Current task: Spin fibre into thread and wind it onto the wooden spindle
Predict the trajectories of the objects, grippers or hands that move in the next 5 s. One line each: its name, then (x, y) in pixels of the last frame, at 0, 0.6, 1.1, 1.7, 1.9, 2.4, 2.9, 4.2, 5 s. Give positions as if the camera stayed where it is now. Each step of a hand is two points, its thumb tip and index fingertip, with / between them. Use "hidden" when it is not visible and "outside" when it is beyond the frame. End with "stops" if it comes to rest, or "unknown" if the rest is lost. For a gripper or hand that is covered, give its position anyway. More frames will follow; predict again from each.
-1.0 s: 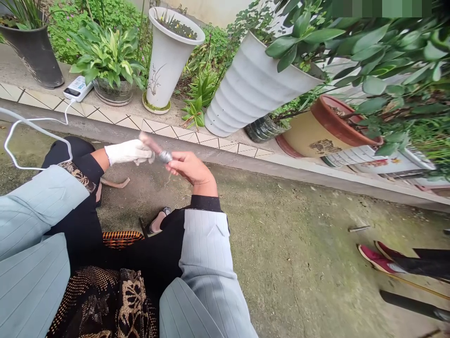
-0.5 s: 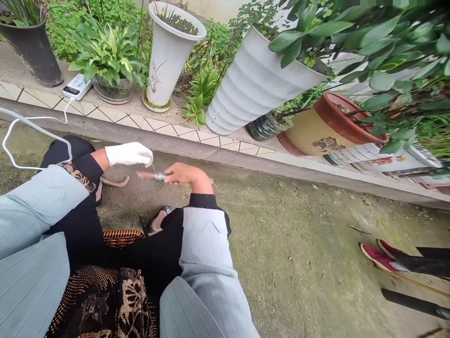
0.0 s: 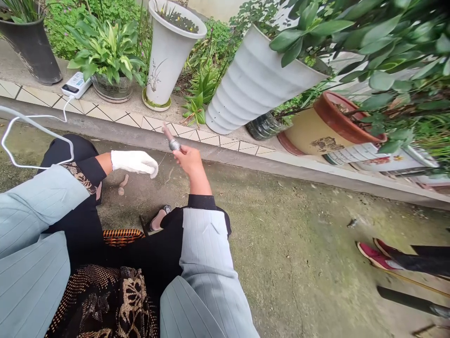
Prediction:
reddish wooden spindle wound with grey thread: (174, 144) (183, 139) (162, 171) (162, 169) (163, 176) (163, 168) (176, 141) (168, 158) (161, 157)
small curved wooden stick: (124, 183) (126, 179) (131, 178) (132, 181) (129, 181) (132, 180) (132, 182) (126, 178) (128, 179)
left hand: (155, 175)/(153, 180) (156, 165)/(153, 171) (154, 163)/(151, 166) (154, 163)/(148, 169) (155, 161)/(152, 166) (152, 164)/(149, 170) (154, 168)/(151, 173) (154, 162)/(150, 166) unknown
right hand: (171, 151)/(172, 154) (180, 144)/(178, 150) (166, 181)/(162, 178) (166, 175)/(168, 177) (169, 181)/(168, 180) (167, 173)/(167, 174) (172, 149)/(171, 153) (169, 167)/(168, 168) (163, 162)/(166, 169)

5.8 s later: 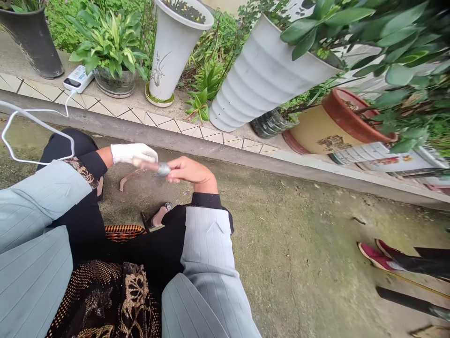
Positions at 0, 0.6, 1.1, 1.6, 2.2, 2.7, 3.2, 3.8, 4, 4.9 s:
reddish wooden spindle wound with grey thread: (162, 170) (161, 170) (158, 183) (173, 154) (173, 155) (174, 147) (158, 182) (166, 170) (159, 178) (175, 148)
small curved wooden stick: (129, 177) (125, 176) (128, 179) (130, 179) (134, 185) (132, 186) (127, 188) (143, 182) (134, 183) (135, 180)
left hand: (156, 165)/(153, 169) (153, 158)/(151, 162) (152, 168)/(148, 171) (154, 167)/(151, 171) (158, 170)/(152, 175) (161, 162)/(159, 169) (156, 170)/(152, 173) (155, 175)/(151, 178) (157, 169)/(156, 172) (144, 177)/(155, 175)
right hand: (165, 175)/(168, 178) (165, 175)/(168, 177) (162, 185)/(167, 186) (170, 161)/(174, 166) (168, 161)/(173, 167) (168, 149)/(172, 157) (163, 186)/(167, 187) (167, 174)/(171, 176) (163, 185)/(166, 185) (174, 153)/(178, 154)

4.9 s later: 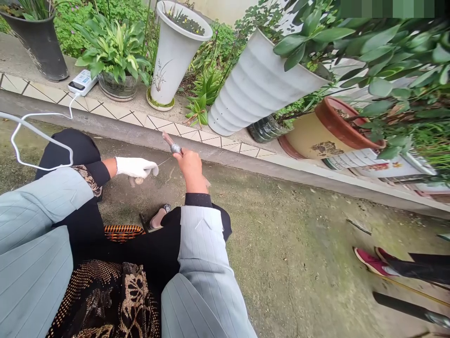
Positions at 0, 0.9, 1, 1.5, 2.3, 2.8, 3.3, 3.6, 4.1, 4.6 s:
reddish wooden spindle wound with grey thread: (176, 149) (153, 148) (151, 148) (144, 156) (115, 164) (131, 174) (116, 173) stops
thick pale forked branch: hidden hidden hidden hidden (158, 170) (161, 180) (165, 168) (176, 151) (160, 162) (171, 159)
left hand: (144, 178)/(156, 176) (159, 147)/(156, 154) (158, 144)/(153, 153) (138, 123)/(145, 141) (129, 138)/(133, 145) (140, 161)/(143, 162) (150, 150)/(152, 155) (150, 153)/(150, 159) (153, 138)/(151, 145) (149, 162)/(146, 166)
right hand: (174, 154)/(177, 156) (157, 158)/(157, 151) (154, 159)/(156, 147) (140, 173)/(140, 154) (158, 172)/(146, 161) (151, 167)/(150, 153) (162, 144)/(160, 142) (169, 146)/(167, 135) (156, 168)/(146, 156) (166, 156)/(163, 144)

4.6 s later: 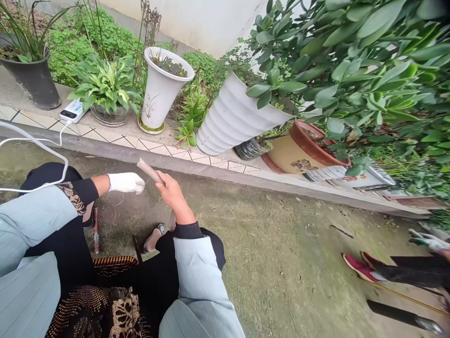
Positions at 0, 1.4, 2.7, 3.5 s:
thick pale forked branch: (162, 186) (159, 198) (176, 186) (173, 188)
left hand: (141, 191)/(138, 194) (141, 192)/(137, 195) (151, 191)/(146, 197) (151, 187)/(146, 191)
right hand: (157, 184)/(154, 171) (153, 203)/(151, 198) (169, 178)/(167, 181) (164, 191)/(164, 190)

